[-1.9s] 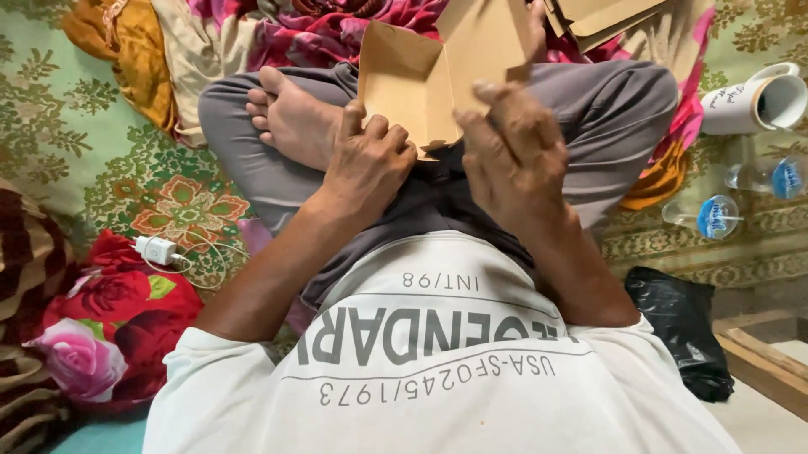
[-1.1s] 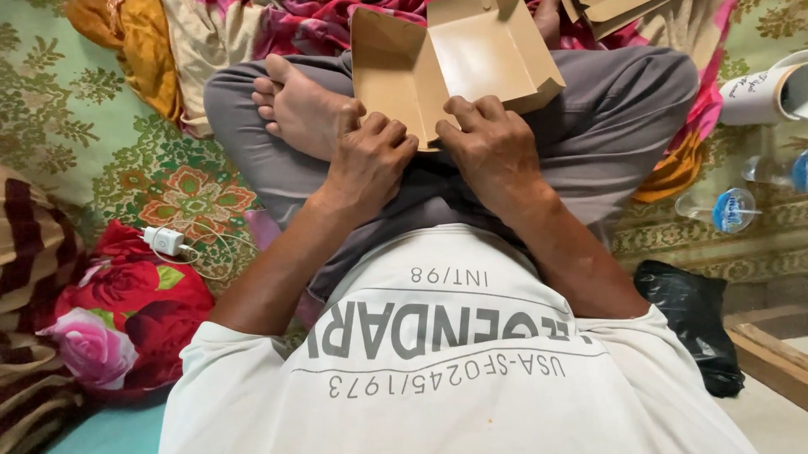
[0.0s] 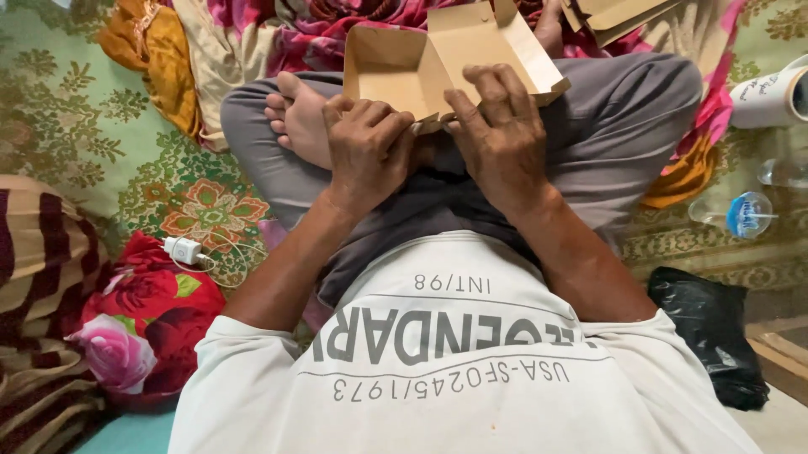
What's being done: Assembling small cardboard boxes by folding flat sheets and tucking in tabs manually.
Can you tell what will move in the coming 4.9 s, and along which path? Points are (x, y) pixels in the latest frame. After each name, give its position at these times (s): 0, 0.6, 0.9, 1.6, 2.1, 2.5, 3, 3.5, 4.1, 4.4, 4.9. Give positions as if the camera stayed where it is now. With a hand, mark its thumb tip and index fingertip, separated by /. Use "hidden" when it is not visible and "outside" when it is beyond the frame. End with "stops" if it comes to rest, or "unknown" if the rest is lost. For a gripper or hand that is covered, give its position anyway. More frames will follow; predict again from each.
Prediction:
brown cardboard clamshell box: (442, 71) (454, 42) (426, 39) (397, 68) (394, 73) (393, 75) (393, 75) (411, 55) (407, 64) (404, 66) (393, 67)
left hand: (411, 119)/(410, 128) (417, 66)/(428, 76) (413, 61)/(427, 71) (405, 83)/(409, 80) (404, 90)/(404, 92) (404, 92)/(406, 86) (409, 91)/(413, 85) (429, 79)/(433, 71) (425, 87)/(422, 72) (419, 86)/(417, 75) (433, 83)/(425, 82)
right hand: (444, 114)/(449, 92) (454, 89)/(484, 48) (429, 77)/(442, 37) (427, 49)/(415, 48) (423, 59)/(409, 60) (426, 61)/(418, 69) (434, 67)/(423, 71) (454, 57)/(452, 52) (443, 75)/(438, 69) (458, 70)/(451, 63) (443, 84)/(441, 73)

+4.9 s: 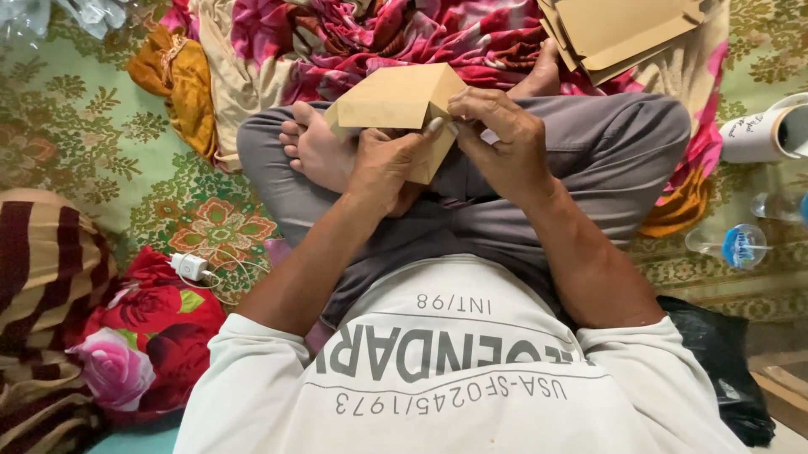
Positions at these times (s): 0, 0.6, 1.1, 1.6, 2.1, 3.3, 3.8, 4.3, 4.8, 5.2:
brown cardboard clamshell box: (407, 103) (403, 106) (420, 92) (489, 165) (489, 174) (502, 185) (495, 183) (475, 171) (472, 194) (475, 198)
left hand: (443, 118)/(435, 116) (447, 120)/(429, 102) (421, 184)/(427, 189) (434, 204)/(436, 215) (422, 208)/(426, 219) (493, 163)/(488, 125) (493, 163)/(501, 124) (465, 135)/(468, 113) (467, 160)/(468, 137) (447, 168)/(459, 141)
right hand: (452, 119)/(451, 110) (449, 127)/(451, 108) (550, 59)/(531, 48) (594, 35)/(525, 58) (572, 70)/(532, 83) (525, 143)/(519, 132) (514, 146)/(513, 140) (525, 191)/(547, 151) (535, 174)/(538, 164) (556, 148)/(535, 135)

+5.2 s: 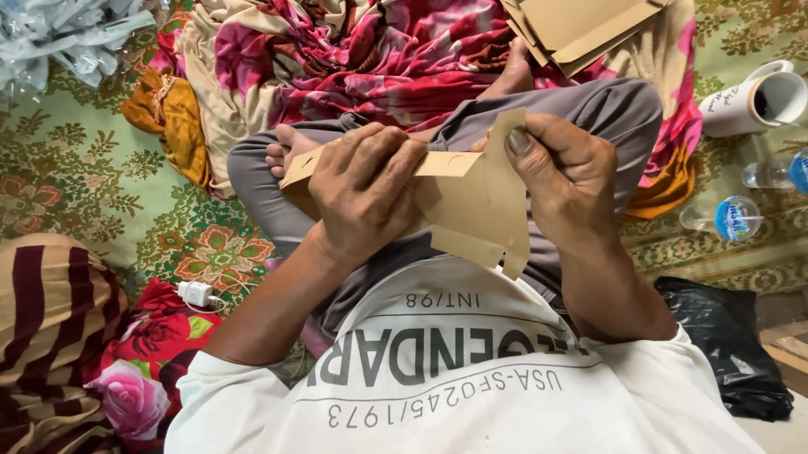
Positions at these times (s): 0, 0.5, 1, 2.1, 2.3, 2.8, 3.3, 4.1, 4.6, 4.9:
brown cardboard clamshell box: (442, 195) (438, 183) (441, 180) (443, 182) (446, 175) (421, 107) (415, 115) (419, 61) (457, 71) (459, 81)
left hand: (409, 169)/(419, 143) (424, 139)/(419, 134) (453, 175)/(432, 130) (434, 148)/(438, 130) (440, 137)/(439, 114) (467, 148)/(479, 138) (472, 132)/(467, 164) (439, 90)/(439, 106) (477, 143)/(468, 153) (492, 175)/(486, 133)
right hand: (513, 139)/(493, 129) (501, 137)/(496, 136) (492, 123)/(490, 137) (480, 138)/(490, 130) (486, 122)/(489, 121) (523, 96)/(537, 80) (479, 160)/(477, 133) (423, 131)/(445, 108) (472, 101)/(509, 72) (481, 103)/(512, 81)

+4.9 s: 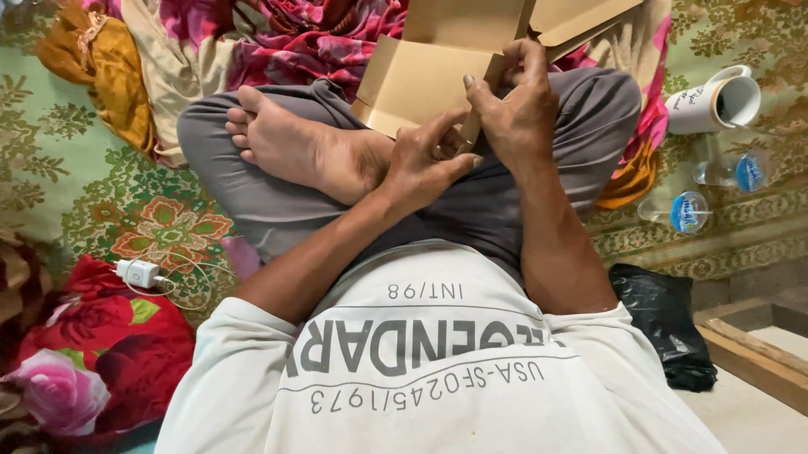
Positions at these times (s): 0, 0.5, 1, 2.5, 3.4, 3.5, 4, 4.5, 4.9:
brown cardboard clamshell box: (448, 53) (442, 60) (438, 62) (434, 49) (484, 98) (486, 88) (470, 113) (474, 132) (474, 137)
left hand: (476, 158)/(473, 112) (453, 151)/(446, 133) (434, 113)/(441, 121) (400, 98)/(399, 109) (402, 156)/(409, 172) (414, 168)/(417, 183) (417, 185)/(415, 213) (429, 197)/(424, 222) (431, 196)/(436, 219)
right hand: (470, 80)/(504, 59) (470, 74)/(505, 59) (472, 72)/(477, 63) (439, 93)/(434, 92) (465, 157)/(469, 150) (461, 163)/(459, 154) (453, 174)/(442, 164) (472, 206)/(453, 188) (454, 206)/(462, 203)

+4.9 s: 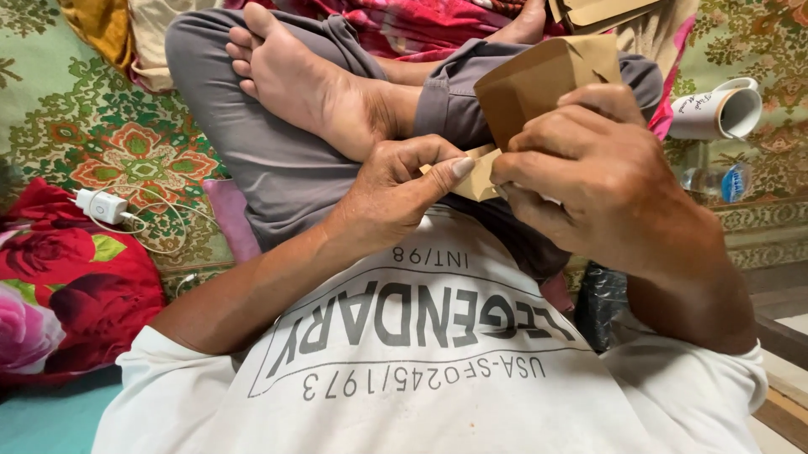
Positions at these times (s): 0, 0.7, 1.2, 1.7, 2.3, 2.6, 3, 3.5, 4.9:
brown cardboard clamshell box: (528, 103) (543, 128) (545, 126) (558, 105) (480, 96) (495, 100) (492, 107) (492, 101) (481, 94)
left hand: (468, 162)/(466, 187) (474, 174)/(479, 194) (503, 189)/(506, 204) (510, 184)/(509, 197) (547, 165)/(546, 169) (556, 171)/(554, 178) (541, 150)/(550, 179) (528, 184)/(535, 187) (533, 184)/(533, 199)
right hand: (492, 175)/(503, 173) (526, 203)/(512, 201) (523, 225)/(513, 216) (531, 220)/(546, 202) (568, 159)/(565, 146) (585, 164)/(575, 148) (589, 166)/(575, 160) (592, 163)/(579, 162) (564, 180)/(565, 178)

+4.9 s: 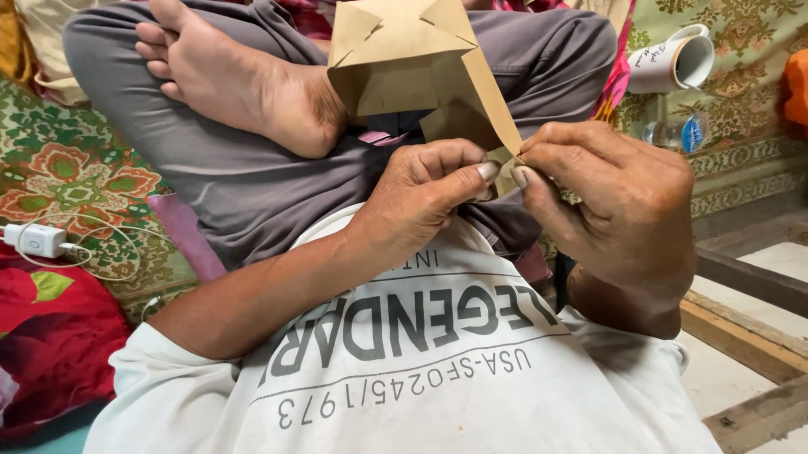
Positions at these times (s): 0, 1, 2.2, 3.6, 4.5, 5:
brown cardboard clamshell box: (427, 78) (424, 76) (417, 65) (407, 74) (412, 82) (409, 85)
left hand: (494, 169)/(495, 184) (497, 184)/(491, 201) (481, 158)/(458, 175) (480, 183)/(487, 180) (484, 188)/(487, 182) (482, 179)/(500, 168)
right hand: (524, 162)/(524, 160) (523, 158)/(528, 150) (508, 88)/(521, 88) (498, 141)/(501, 157) (503, 146)/(511, 157) (503, 149)/(507, 157)

